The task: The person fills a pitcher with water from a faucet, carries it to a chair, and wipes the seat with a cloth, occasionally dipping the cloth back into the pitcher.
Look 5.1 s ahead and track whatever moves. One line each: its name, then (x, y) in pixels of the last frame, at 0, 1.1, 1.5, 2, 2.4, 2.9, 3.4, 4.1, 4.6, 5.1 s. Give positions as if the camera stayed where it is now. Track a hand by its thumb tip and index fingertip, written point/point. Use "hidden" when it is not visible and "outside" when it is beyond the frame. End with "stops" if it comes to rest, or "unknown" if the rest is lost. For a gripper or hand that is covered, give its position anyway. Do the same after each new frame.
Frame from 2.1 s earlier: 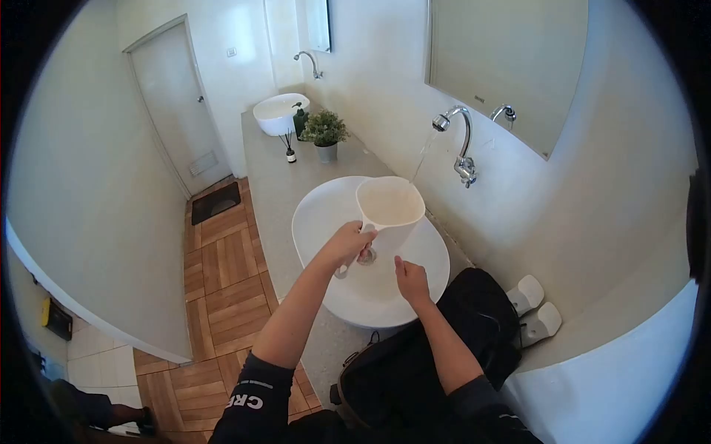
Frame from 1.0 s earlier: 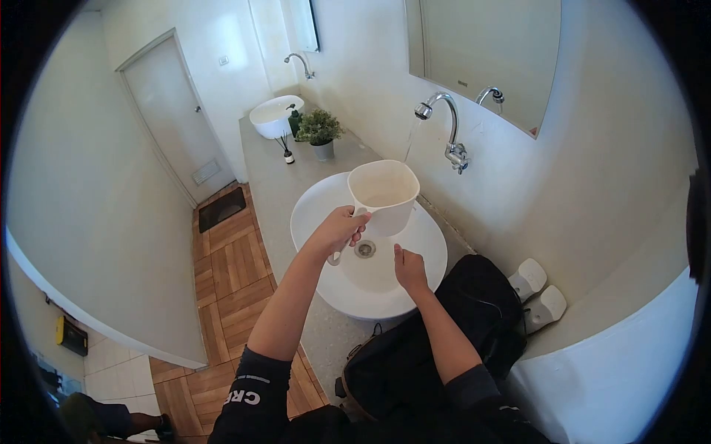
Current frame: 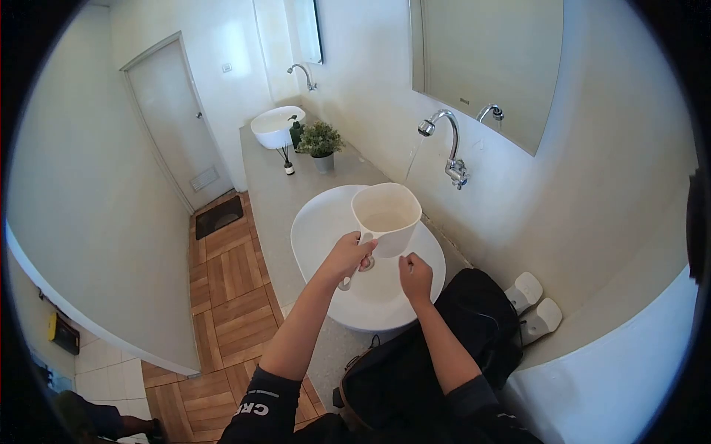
white plastic pitcher with long handle: (387, 216) (384, 218) (387, 221) (386, 221) (386, 222) (386, 223) (389, 221) (359, 254) (336, 326) (338, 433)
small white cloth: hidden hidden hidden hidden hidden hidden (455, 191) (438, 343) (457, 425) outside
left hand: (378, 238)/(372, 245) (382, 246)/(377, 252) (385, 250)/(378, 256) (383, 250)/(378, 256) (382, 250)/(378, 256) (384, 251)/(378, 257) (385, 252)/(379, 259) (359, 281)/(355, 283) (317, 364)/(316, 363) outside
right hand: (400, 255)/(403, 265) (450, 176)/(466, 171) (449, 177)/(467, 172) (449, 177)/(466, 172) (449, 178)/(466, 171) (450, 175)/(467, 173) (454, 167)/(460, 175) (444, 326)/(442, 311) (453, 424)/(464, 406) outside/(428, 443)

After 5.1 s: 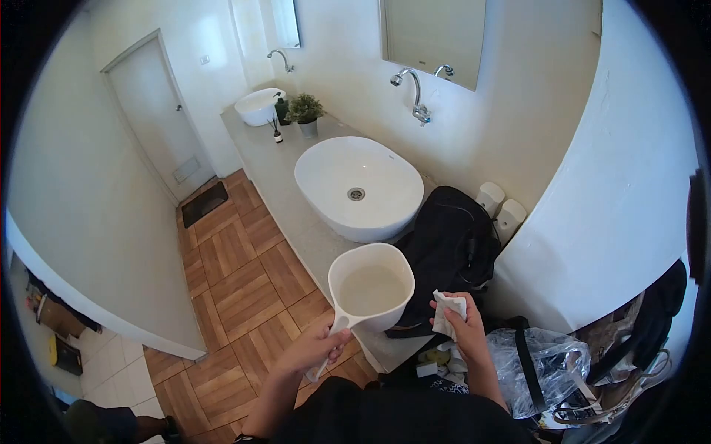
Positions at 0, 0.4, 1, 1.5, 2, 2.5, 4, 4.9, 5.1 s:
white plastic pitcher with long handle: (371, 286) (347, 334) (324, 436) outside outside hidden hidden hidden hidden
small white cloth: (449, 313) (439, 327) (390, 395) outside outside outside hidden hidden hidden
left hand: (350, 330)/(350, 330) (333, 382)/(336, 379) outside outside unknown
right hand: (445, 306)/(446, 294) (437, 323)/(434, 310) (386, 395)/(381, 377) outside outside outside unknown

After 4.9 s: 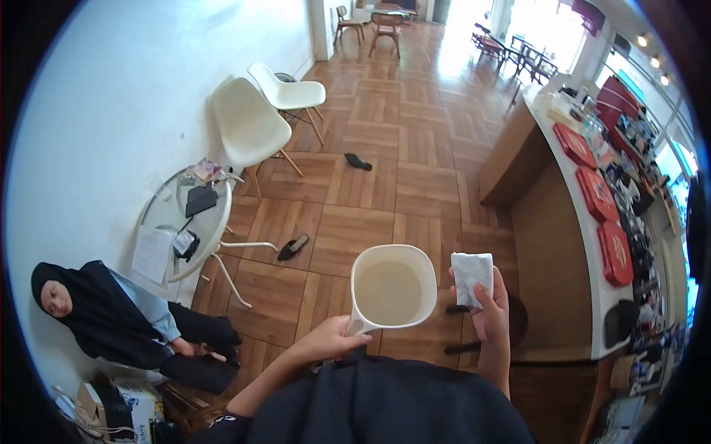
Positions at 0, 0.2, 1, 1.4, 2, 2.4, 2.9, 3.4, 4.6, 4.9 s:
white plastic pitcher with long handle: (393, 287) (374, 242) (326, 122) (297, 106) (272, 100) (268, 114) (269, 157) (271, 181) (257, 211) (255, 212)
small white cloth: (472, 277) (441, 214) (342, 90) (295, 109) (270, 98) (266, 113) hidden hidden hidden hidden
left hand: (371, 335)/(365, 334) (353, 287)/(351, 286) (326, 145)/(323, 154) (304, 119)/(303, 126) (276, 105)/(275, 113) (275, 118)/(274, 125) (277, 163)/(276, 168) (283, 186)/(283, 188) (267, 210)/(270, 214) (263, 214)/(265, 217)
right hand: (476, 280)/(474, 259) (449, 217)/(443, 199) (344, 92)/(338, 84) (303, 109)/(289, 106) (272, 98)/(265, 97) (263, 119)/(263, 114) (265, 161)/(270, 161) (264, 181)/(269, 182) (250, 210)/(256, 212) (247, 210)/(254, 213)

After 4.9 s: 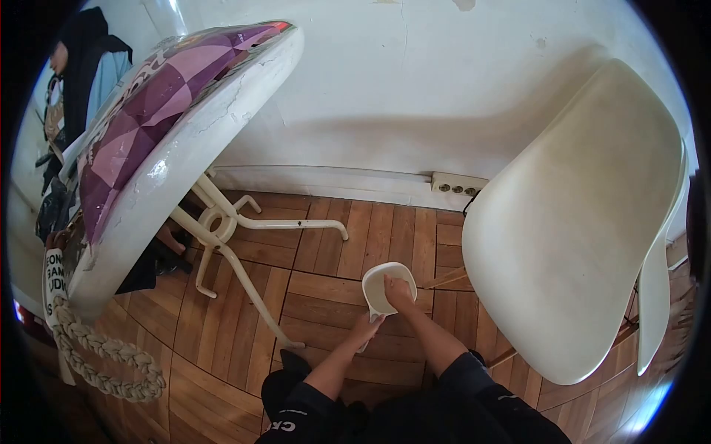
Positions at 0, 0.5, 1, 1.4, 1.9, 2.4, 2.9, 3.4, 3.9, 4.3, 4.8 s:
small white cloth: hidden hidden hidden hidden hidden (592, 304) (564, 312) (532, 318) (555, 227) (553, 245) (547, 279)
left hand: (383, 312)/(380, 315) (376, 296)/(364, 284) (389, 365)/(383, 342) (402, 325)/(395, 323) (449, 246)/(445, 237) (497, 303)/(501, 290) (513, 290)/(519, 278) (542, 255)/(548, 231) (534, 259)/(542, 237) (543, 256)/(544, 234) (523, 267)/(527, 248)
right hand: (383, 271)/(387, 285) (385, 255)/(385, 269) (381, 252)/(383, 264) (379, 228)/(377, 248) (454, 198)/(448, 215) (616, 280)/(596, 282) (555, 301)/(573, 276) (539, 272)/(552, 243) (562, 195)/(571, 178) (539, 235)/(549, 215) (514, 323)/(533, 280)

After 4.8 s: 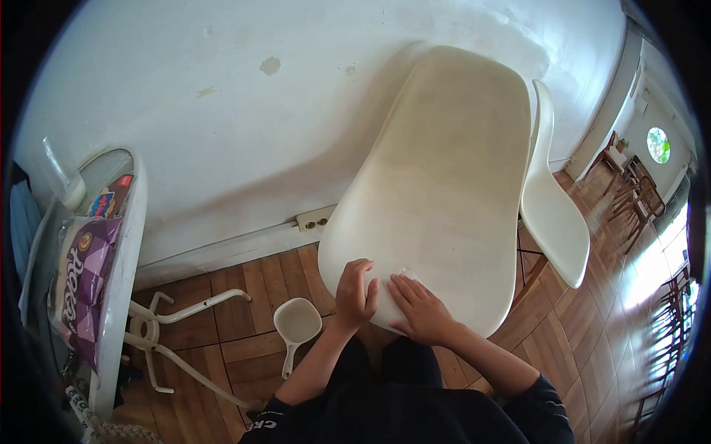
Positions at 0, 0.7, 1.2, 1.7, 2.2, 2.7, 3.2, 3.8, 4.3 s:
small white cloth: (404, 275) (378, 187) (366, 258) (370, 178) (365, 264) (359, 173) (346, 204) (345, 202) (359, 172)
left hand: (374, 277)/(371, 262) (389, 279)/(371, 256) (377, 294)/(361, 261) (390, 289)/(368, 258) (361, 303)/(349, 264) (386, 284)/(363, 254) (370, 295)/(354, 264) (361, 304)/(350, 280) (359, 302)/(357, 287)
right hand: (391, 319)/(392, 282) (371, 201)/(380, 179) (367, 296)/(356, 266) (361, 190)/(376, 170) (365, 302)/(355, 274) (350, 195)/(355, 171) (339, 236)/(335, 210) (339, 227)/(333, 205) (347, 189)/(352, 170)

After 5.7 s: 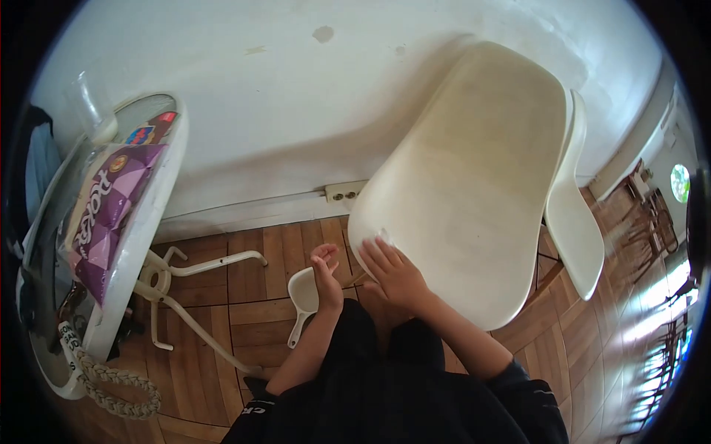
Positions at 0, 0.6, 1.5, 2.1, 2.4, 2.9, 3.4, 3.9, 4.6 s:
small white cloth: (379, 238) (383, 248) (431, 271) (421, 266) (420, 281) (410, 286) (414, 285) (423, 291) (421, 292)
left hand: (310, 255)/(330, 243) (354, 260)/(346, 224) (360, 265)/(347, 226) (366, 267)/(350, 229) (369, 264)/(353, 230) (375, 266)/(357, 232) stops
right hand: (366, 283)/(364, 249) (368, 293)/(366, 259) (419, 313)/(417, 279) (409, 314)/(405, 279) (408, 327)/(404, 293) (398, 328)/(393, 295) (405, 328)/(399, 295) (416, 332)/(405, 301) (410, 333)/(403, 301)

